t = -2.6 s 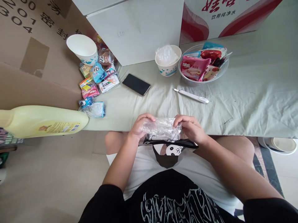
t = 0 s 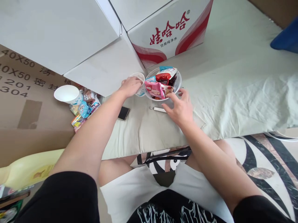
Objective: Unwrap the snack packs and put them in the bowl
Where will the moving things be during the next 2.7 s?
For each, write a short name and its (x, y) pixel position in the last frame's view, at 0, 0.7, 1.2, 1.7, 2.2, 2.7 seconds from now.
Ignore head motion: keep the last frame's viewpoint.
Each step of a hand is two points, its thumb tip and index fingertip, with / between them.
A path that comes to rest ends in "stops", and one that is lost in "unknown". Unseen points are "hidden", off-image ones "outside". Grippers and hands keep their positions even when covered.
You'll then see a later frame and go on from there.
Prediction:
white paper cup with blue print, stuffed with plastic: hidden (188, 57) (225, 24) (225, 24) hidden hidden
clear bowl full of snacks: (162, 84) (226, 73) (250, 47) (242, 21) (225, 9) (225, 9)
right hand: (163, 104)/(166, 98) (224, 93)/(228, 93) (241, 70)/(247, 71) (229, 38)/(238, 41) (204, 64)/(208, 49) (151, 116)/(150, 109)

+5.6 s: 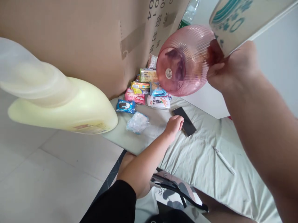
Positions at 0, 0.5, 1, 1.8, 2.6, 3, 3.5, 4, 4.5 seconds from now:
pink ribbed plastic bowl: (184, 61) (211, 55) (244, 123) (247, 144) stops
white paper cup with blue print: (247, 22) (293, 62) (259, 145) (216, 124) stops
white craft knife: (225, 161) (225, 161) (225, 161) (225, 161) (225, 161) (225, 161) (229, 166) (221, 153) (223, 157)
yellow snack packs with black tape: hidden (174, 112) (174, 112) (174, 112) (199, 131) (208, 142) (205, 144) (206, 140) (207, 142)
left hand: (182, 120)/(181, 123) (175, 111)/(180, 111) (195, 126)/(200, 128) (207, 131)/(208, 134) (192, 125)/(186, 134) (216, 149)/(207, 137) (210, 151)/(207, 139) (206, 149)/(209, 137) (205, 147)/(210, 133)
right hand: (219, 42)/(200, 50) (266, 68)/(261, 67) (262, 150)/(252, 147) (236, 136)/(234, 134) (197, 136)/(201, 128) (209, 161)/(214, 152) (228, 168)/(225, 162) (223, 156)/(220, 153) (226, 160)/(224, 157)

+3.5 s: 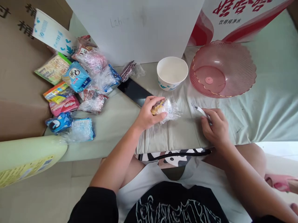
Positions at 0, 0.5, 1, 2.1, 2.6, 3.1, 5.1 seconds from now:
white craft knife: (203, 113) (184, 108) (190, 110) (197, 114) stops
yellow snack packs with black tape: (163, 109) (166, 101) (168, 103) (178, 128) (177, 129) (180, 131) (211, 111)
clear plastic wrap: hidden hidden hidden (161, 129) (158, 130) (163, 141) (153, 132)
left hand: (167, 114)/(164, 101) (169, 111)/(166, 97) (168, 111)/(162, 92) (157, 123)/(154, 124) (161, 131)/(160, 129) (159, 154)/(159, 156) (113, 110)/(135, 124)
right hand: (201, 116)/(197, 111) (186, 109)/(183, 107) (193, 110)/(190, 109) (192, 131)/(188, 132) (216, 127)/(210, 122) (199, 145)/(191, 149) (229, 117)/(201, 110)

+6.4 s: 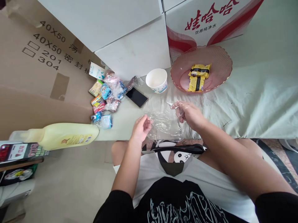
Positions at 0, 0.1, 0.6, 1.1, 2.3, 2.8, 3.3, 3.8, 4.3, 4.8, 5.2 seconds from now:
clear plastic wrap: (164, 124) (159, 118) (151, 116) (148, 123) (151, 129) (163, 105) (157, 117) (161, 124) (162, 118) (159, 122) (159, 124)
left hand: (148, 115)/(147, 120) (141, 113)/(140, 120) (132, 120)/(130, 121) (128, 129)/(116, 120) (154, 109)/(151, 115) (162, 116)/(165, 116) (149, 116)/(151, 119) (151, 124)/(153, 119) (151, 121)/(153, 116) (146, 122)/(144, 123) (149, 128)/(149, 125)
right hand: (173, 101)/(173, 109) (178, 100)/(177, 103) (169, 113)/(171, 96) (171, 106)/(167, 107) (165, 134)/(161, 130) (166, 114)/(169, 116) (171, 115)/(166, 109) (169, 118)/(171, 118) (168, 122)/(168, 124) (169, 120)/(166, 119) (167, 117)/(170, 113)

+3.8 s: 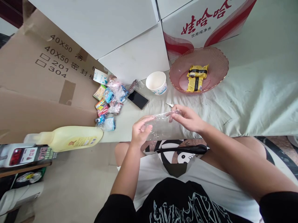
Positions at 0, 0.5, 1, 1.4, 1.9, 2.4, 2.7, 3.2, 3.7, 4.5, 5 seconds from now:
white craft knife: (172, 106) (172, 106) (172, 106) (172, 106) (172, 106) (172, 106) (172, 106) (172, 106) (172, 106) (167, 106) (168, 101)
clear plastic wrap: (161, 124) (161, 118) (159, 122) (160, 124) (161, 119) (156, 113) (151, 87) (148, 68) (153, 73) (159, 80) (159, 80)
dark brown snack pack in clear wrap: (134, 86) (134, 86) (134, 86) (134, 86) (134, 86) (134, 86) (134, 86) (134, 86) (134, 86) (136, 85) (139, 92)
left hand: (151, 124)/(153, 119) (151, 121)/(153, 117) (147, 123)/(145, 124) (150, 128)/(150, 125) (150, 120)/(149, 118) (154, 109)/(156, 111) (148, 90)/(146, 91) (150, 73)/(146, 73) (164, 82)/(164, 79) (134, 93)/(132, 88) (135, 94)/(135, 93)
right hand: (168, 117)/(170, 118) (167, 122)/(168, 123) (169, 120)/(165, 119) (167, 118)/(170, 114) (169, 119)/(169, 120) (170, 109)/(171, 111) (171, 107)/(173, 111) (173, 104)/(174, 108) (173, 104)/(174, 108) (176, 111)/(177, 109) (173, 106)/(174, 105)

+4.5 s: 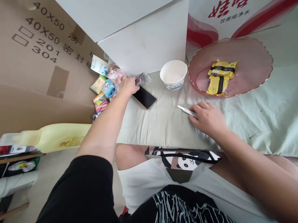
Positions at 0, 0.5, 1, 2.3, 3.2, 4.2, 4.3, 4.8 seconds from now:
white craft knife: (188, 111) (196, 108) hidden hidden (194, 110) (199, 107) stops
dark brown snack pack in clear wrap: (142, 80) (149, 89) (181, 109) (176, 119) (161, 121) (167, 119) (166, 118) (168, 114)
left hand: (139, 89)/(137, 83) (145, 92)/(144, 90) (180, 110)/(165, 104) (179, 116)/(180, 112) (161, 116)/(158, 115) (155, 104)/(153, 109) (153, 103)/(152, 108) (163, 112)/(156, 100)
right hand: (190, 115)/(190, 113) (192, 111)/(193, 110) (182, 118)/(188, 117) (185, 120)/(179, 121) (198, 110)/(194, 110) (170, 140)/(166, 122) (169, 136)/(165, 122) (182, 116)/(183, 117)

